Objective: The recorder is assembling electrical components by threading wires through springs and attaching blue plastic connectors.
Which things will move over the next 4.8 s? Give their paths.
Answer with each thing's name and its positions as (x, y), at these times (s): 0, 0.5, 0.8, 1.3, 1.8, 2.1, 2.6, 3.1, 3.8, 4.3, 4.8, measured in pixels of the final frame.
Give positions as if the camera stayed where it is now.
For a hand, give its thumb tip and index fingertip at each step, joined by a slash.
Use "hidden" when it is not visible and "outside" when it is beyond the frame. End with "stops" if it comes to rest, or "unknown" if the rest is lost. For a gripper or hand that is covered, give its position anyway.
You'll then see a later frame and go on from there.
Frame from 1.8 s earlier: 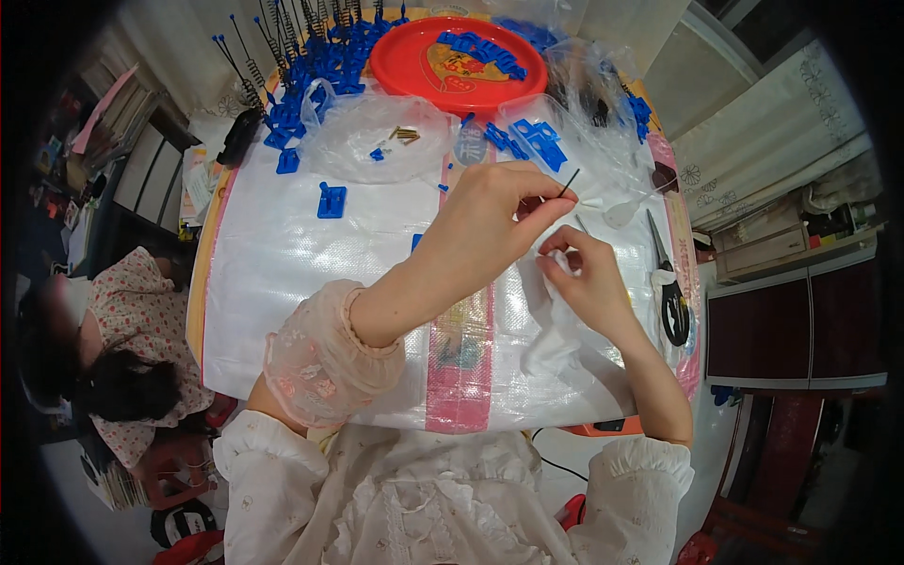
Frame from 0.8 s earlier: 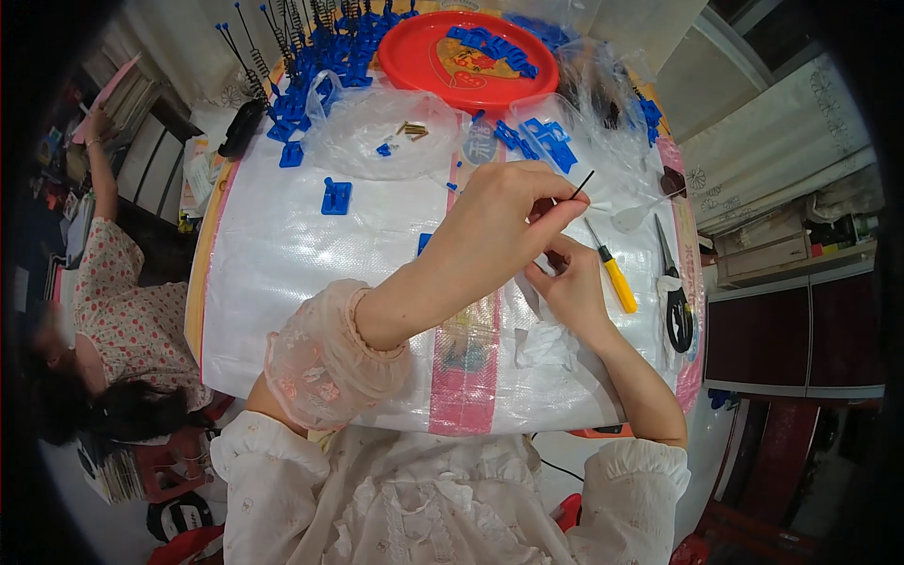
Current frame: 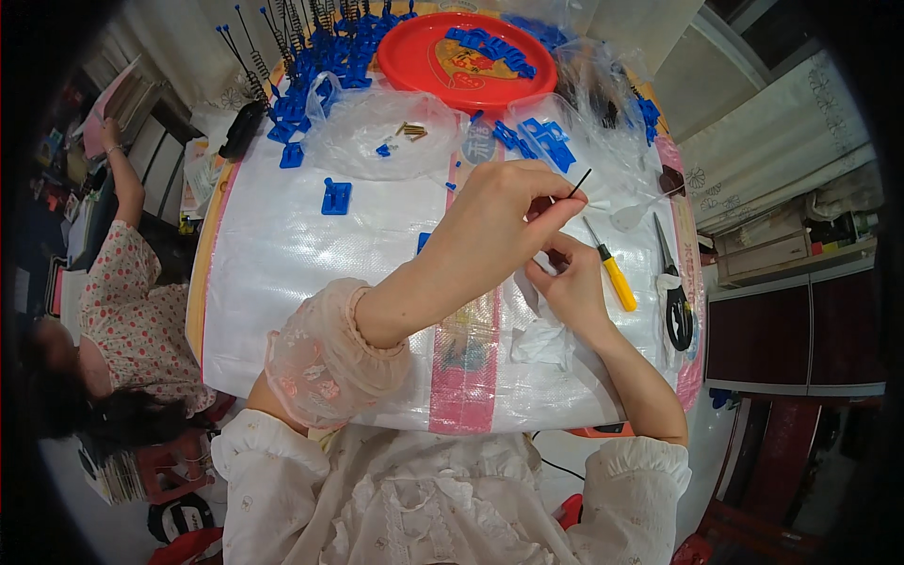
black coiled antenna wire with blue tip: (572, 192) (572, 193) (570, 191) (572, 192) (571, 190) (575, 197) (561, 209) (558, 211) (561, 236) (554, 225) (582, 217)
crumpled white tissue: (540, 331) (541, 330) (539, 331) (691, 327) (670, 311) stops
left hand: (573, 207)/(569, 198) (572, 209)/(570, 200) (571, 208)/(569, 198) (574, 209)/(573, 199) (573, 207)/(572, 199) (575, 211)/(574, 201) (559, 216)/(563, 164) (501, 262)/(511, 230) (502, 309)/(504, 298) (501, 310)/(503, 299) (503, 291)/(506, 281)
right hand: (527, 261)/(531, 252) (526, 261)/(530, 252) (527, 262)/(531, 252) (683, 268)/(688, 258) (578, 251)/(580, 239) (538, 239)/(539, 232) (536, 237)/(539, 233) (537, 233)/(543, 237) (533, 247)/(538, 246) (531, 241)/(537, 240) (546, 238)/(550, 240)

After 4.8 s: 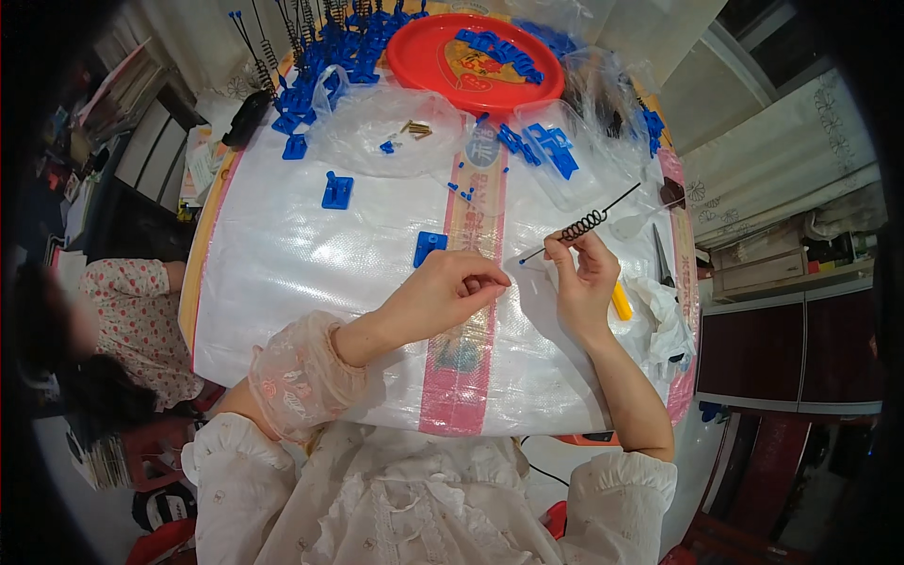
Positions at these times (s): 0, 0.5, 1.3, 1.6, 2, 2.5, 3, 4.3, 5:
black coiled antenna wire with blue tip: (583, 225) (558, 223) (575, 224) (594, 265) (552, 287) (559, 283) (550, 300) (542, 246) (548, 254)
right hand: (546, 243)/(550, 246) (531, 247)/(541, 249) (542, 242)/(548, 246) (545, 269)/(548, 267) (523, 284)/(529, 283) (526, 283)/(534, 281) (533, 278)/(542, 279) (554, 250)/(542, 242) (544, 258)/(535, 247)

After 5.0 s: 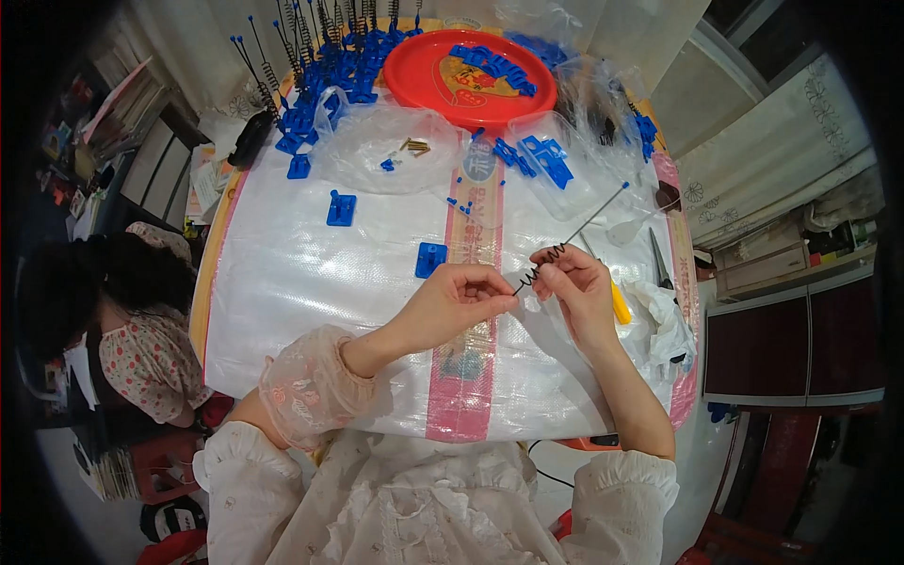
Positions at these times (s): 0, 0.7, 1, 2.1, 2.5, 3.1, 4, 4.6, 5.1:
black coiled antenna wire with blue tip: (545, 263) (562, 256) (583, 244) (575, 242) (569, 248) (565, 249) (579, 261) (569, 272) (573, 268)
left hand: (512, 304)/(511, 302) (509, 298)/(513, 286) (508, 303)/(517, 283) (493, 329)/(492, 330) (404, 178)/(406, 163) (385, 170)/(383, 166) (493, 290)/(503, 282) (495, 300)/(505, 290) (494, 299)/(505, 291)
right hand: (542, 267)/(533, 257) (552, 259)/(543, 258) (573, 245)/(567, 246) (567, 243)/(560, 243) (560, 250)/(553, 249) (553, 254)/(548, 251) (573, 262)/(566, 255) (564, 274)/(558, 267) (568, 269)/(558, 265)

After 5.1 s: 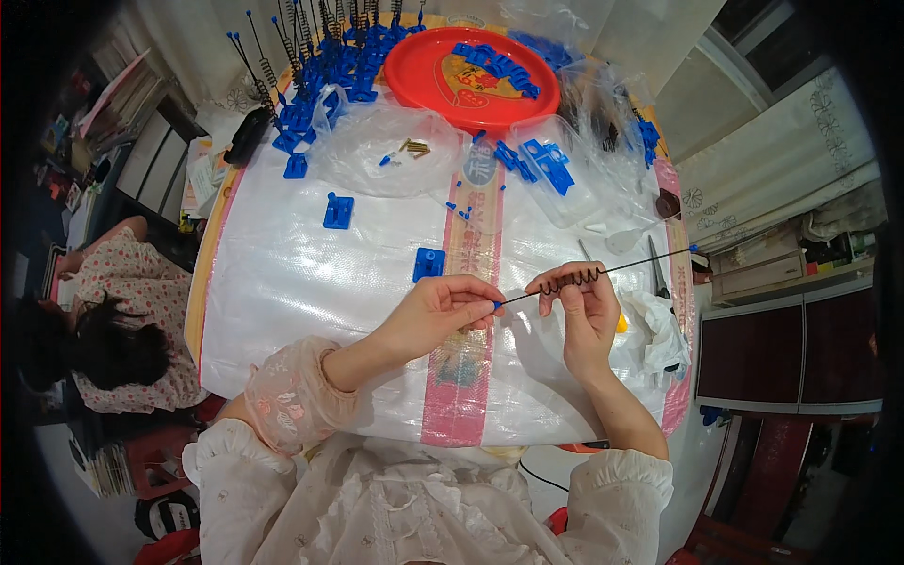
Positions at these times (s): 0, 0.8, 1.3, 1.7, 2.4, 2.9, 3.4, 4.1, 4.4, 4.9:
black coiled antenna wire with blue tip: (572, 280) (566, 290) (546, 287) (542, 282) (535, 286) (541, 281) stops
left hand: (491, 307)/(503, 299) (490, 307)/(504, 303) (494, 312)/(500, 301) (494, 307)/(496, 296) (492, 306)/(502, 285) (473, 287)/(475, 257) (370, 145)/(372, 133) (396, 153)/(398, 149) (478, 218)/(478, 206) (483, 220)/(485, 211)
right hand: (567, 281)/(557, 275) (560, 292)/(550, 282) (538, 295)/(528, 284) (538, 288)/(526, 277) (560, 269)/(534, 266) (576, 259)/(537, 263) stops

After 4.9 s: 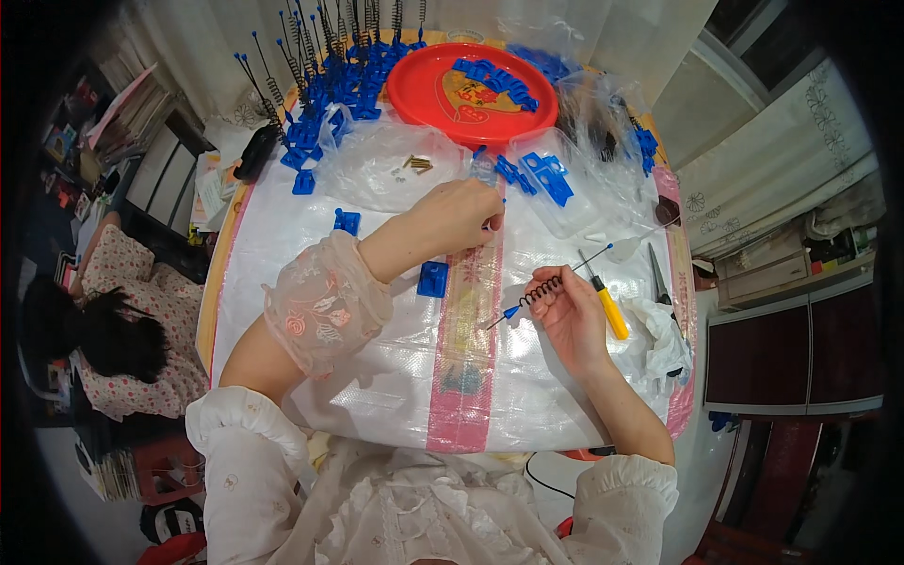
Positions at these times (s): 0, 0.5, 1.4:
small blue plastic cone connector: (511, 311) (509, 309) (492, 298)
left hand: (485, 233)/(487, 223) (470, 298)/(473, 281) (479, 305)/(479, 297)

